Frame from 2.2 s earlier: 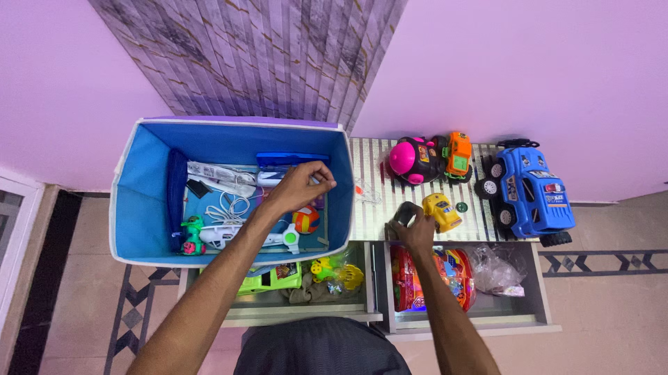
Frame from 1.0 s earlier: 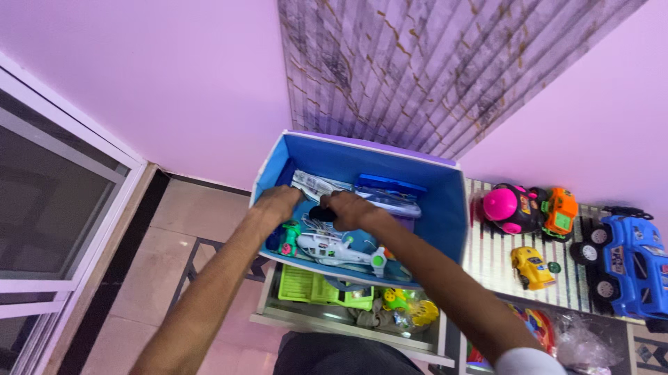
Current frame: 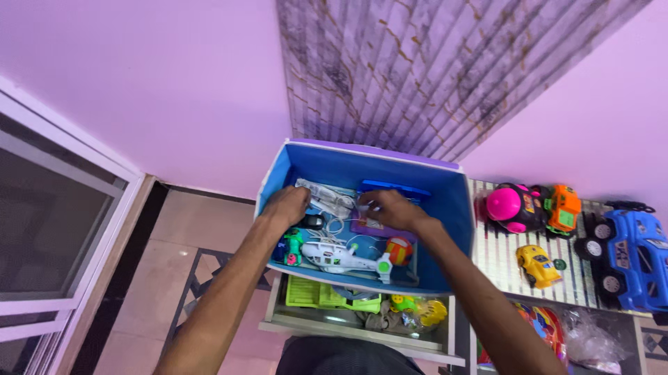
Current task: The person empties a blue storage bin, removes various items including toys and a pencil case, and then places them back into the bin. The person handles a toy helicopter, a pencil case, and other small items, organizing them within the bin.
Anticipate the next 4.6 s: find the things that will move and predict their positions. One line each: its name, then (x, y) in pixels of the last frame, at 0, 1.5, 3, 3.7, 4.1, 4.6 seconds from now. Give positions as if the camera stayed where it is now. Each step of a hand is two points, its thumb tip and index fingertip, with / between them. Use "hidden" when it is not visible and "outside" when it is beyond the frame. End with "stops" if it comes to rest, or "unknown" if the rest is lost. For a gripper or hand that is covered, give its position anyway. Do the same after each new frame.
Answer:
white toy helicopter: (339, 258) (339, 258) (339, 258) (358, 260) (369, 245) (502, 201)
clear plastic packet with orange and yellow pieces: hidden (457, 237) (470, 179) (476, 237) stops
left hand: (301, 204)/(305, 202) (401, 263)/(408, 240) (380, 211)/(378, 205) (345, 278)/(351, 243) (358, 262)/(355, 237) (472, 215)/(502, 171)
right hand: (369, 215)/(361, 203) (463, 249)/(464, 237) (513, 202)/(497, 206) (490, 257)/(495, 251) (503, 230)/(507, 224) (486, 223)/(497, 195)

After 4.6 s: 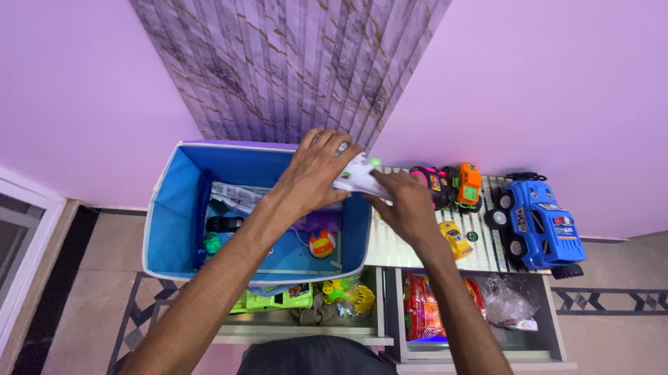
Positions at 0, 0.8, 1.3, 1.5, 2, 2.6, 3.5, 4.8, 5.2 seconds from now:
black toy car: (223, 224) (235, 224) (242, 224) (240, 228) (249, 208) (424, 171) (437, 299) hidden hidden
white toy helicopter: (358, 175) (390, 198) (393, 192) (397, 203) stops
orange and yellow ball: (322, 243) (322, 243) (322, 243) (322, 243) (312, 242) (452, 219) (504, 318) (471, 281) (471, 281)
stack of blue and purple pencil cases: (318, 220) (318, 220) (318, 220) (318, 220) (318, 220) (318, 220) (318, 220) (318, 220) (299, 205)
green toy with pink wheels: (212, 245) (212, 245) (212, 245) (212, 245) (212, 245) (212, 245) (212, 245) (212, 245) (223, 261)
left hand: (347, 193)/(363, 148) (268, 227)/(266, 208) (232, 229)/(246, 211) (232, 229)/(241, 214) (249, 219)/(251, 198) (439, 186)/(425, 165) (449, 289)/(433, 281) (321, 219)/(320, 206) (227, 256)/(223, 241)
right hand: (366, 199)/(373, 173) (381, 221)/(391, 219) (390, 214)/(403, 204) (374, 191)/(375, 184) (320, 249)/(302, 234) (444, 230)/(465, 218) (499, 318)/(517, 324) (372, 201)/(370, 196) (303, 210)/(297, 178)

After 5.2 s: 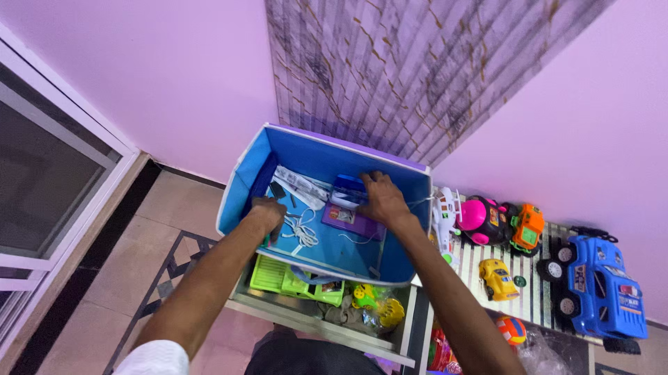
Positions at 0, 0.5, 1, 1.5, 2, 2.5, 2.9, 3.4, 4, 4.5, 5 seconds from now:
stack of blue and purple pencil cases: (353, 205) (356, 205) (355, 206) (343, 203) (400, 156) (500, 201) (522, 291) (497, 298) (524, 292) (522, 294) (520, 285)
green toy with pink wheels: (270, 237) (283, 239) (283, 237) (284, 235) (285, 232) (378, 198) (481, 225) (466, 286) (437, 277) (441, 274) (462, 286)
yellow toy car: (498, 279) (498, 279) (498, 279) (498, 279) (498, 279) (498, 279) (498, 279) (498, 279) (555, 295) (553, 284) (553, 284)
left hand: (275, 234)/(275, 219) (286, 225)/(291, 218) (289, 226)/(292, 214) (277, 232)/(288, 217) (295, 226)/(301, 213) (391, 190)/(382, 184) (492, 218)/(482, 205) (472, 280)/(469, 267) (438, 277)/(431, 261) (440, 276)/(436, 261) (453, 283)/(443, 267)
right hand: (359, 211)/(362, 179) (349, 237)/(353, 186) (351, 225)/(353, 188) (345, 223)/(344, 185) (392, 185)/(417, 136) (490, 228)/(530, 191) (514, 315)/(556, 293) (503, 326)/(530, 300) (532, 307)/(548, 284) (511, 310)/(526, 284) (467, 304)/(479, 283)

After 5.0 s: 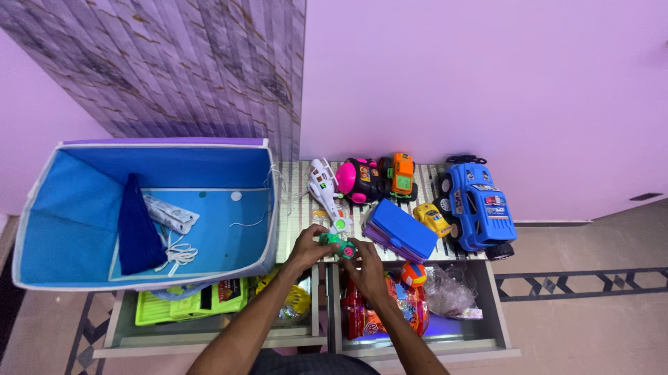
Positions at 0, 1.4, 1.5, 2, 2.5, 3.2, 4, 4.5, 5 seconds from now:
dark blue ribbed plastic piece: (138, 231) (151, 213) (151, 214) (154, 203) (104, 203) (145, 243) (125, 234) (132, 220) (133, 236)
white printed packet: (171, 215) (192, 219) (187, 231) (182, 175) (126, 157) (179, 218) (142, 174) (159, 202) (160, 192)
bundled white cord: (179, 254) (179, 254) (179, 254) (179, 254) (184, 228) (199, 229) (217, 231) (229, 227) (230, 230)
left hand: (338, 246)/(330, 234) (172, 226)/(191, 209) (174, 221)/(186, 215) (161, 200)/(172, 185) (113, 190)/(112, 177) (158, 232)/(163, 221) (132, 200)/(132, 183) (143, 225)/(147, 198) (159, 226)/(155, 207)
right hand: (339, 263)/(348, 238) (208, 197)/(212, 191) (209, 195)/(214, 190) (203, 211)/(210, 197) (208, 258)/(194, 242) (250, 206)/(247, 202) (205, 219)/(204, 216) (202, 218)/(211, 215) (207, 220)/(210, 222)

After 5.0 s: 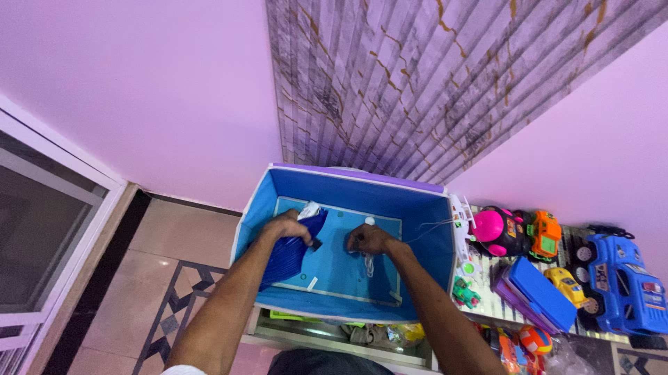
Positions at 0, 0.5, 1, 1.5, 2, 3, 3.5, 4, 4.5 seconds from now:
dark blue ribbed plastic piece: (289, 250) (370, 234) (501, 264) (450, 286) (444, 288) (457, 290) stops
white printed packet: (310, 210) (393, 207) (514, 203) (448, 236) hidden hidden hidden hidden hidden
bundled white cord: (368, 262) (427, 255) (526, 301) (490, 313) (486, 271) (462, 253) stops
small black rectangular piece: (315, 244) (416, 211) (521, 263) (482, 287) (481, 283) (480, 277) stops
left hand: (309, 244)/(300, 223) (398, 214)/(402, 202) (536, 242)/(526, 231) (464, 263)/(439, 242) (462, 241)/(440, 218) (311, 226)/(316, 211) (310, 223)/(308, 208) (305, 261)/(302, 250) (304, 277)/(305, 263)
right hand: (351, 248)/(350, 249) (426, 224)/(426, 218) (536, 283)/(527, 279) (498, 302)/(490, 300) (499, 286)/(497, 265) (421, 227)/(419, 219) (364, 242)/(355, 228) (349, 234)/(341, 224) (364, 223)/(374, 215)

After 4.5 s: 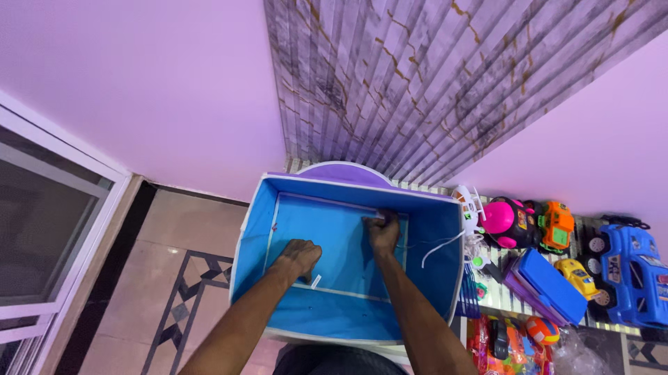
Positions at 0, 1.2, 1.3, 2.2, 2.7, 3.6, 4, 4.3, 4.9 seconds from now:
small white round cap: (379, 216) hidden hidden hidden (377, 245) (475, 240) (488, 264) (494, 275) (506, 296)
left hand: (307, 280)/(307, 265) (309, 286)/(309, 276) (310, 287)/(310, 277) (356, 261)/(355, 266) (368, 237)/(371, 242) (467, 234)/(465, 231) (486, 249)/(481, 230) (512, 252)/(502, 242) (509, 268)/(507, 269)
right hand: (368, 221)/(380, 212) (392, 280)/(389, 279) (393, 283)/(392, 282) (380, 285)/(378, 271) (371, 257)/(374, 248) (486, 244)/(485, 239) (483, 256)/(479, 244) (506, 255)/(497, 246) (511, 302)/(506, 298)

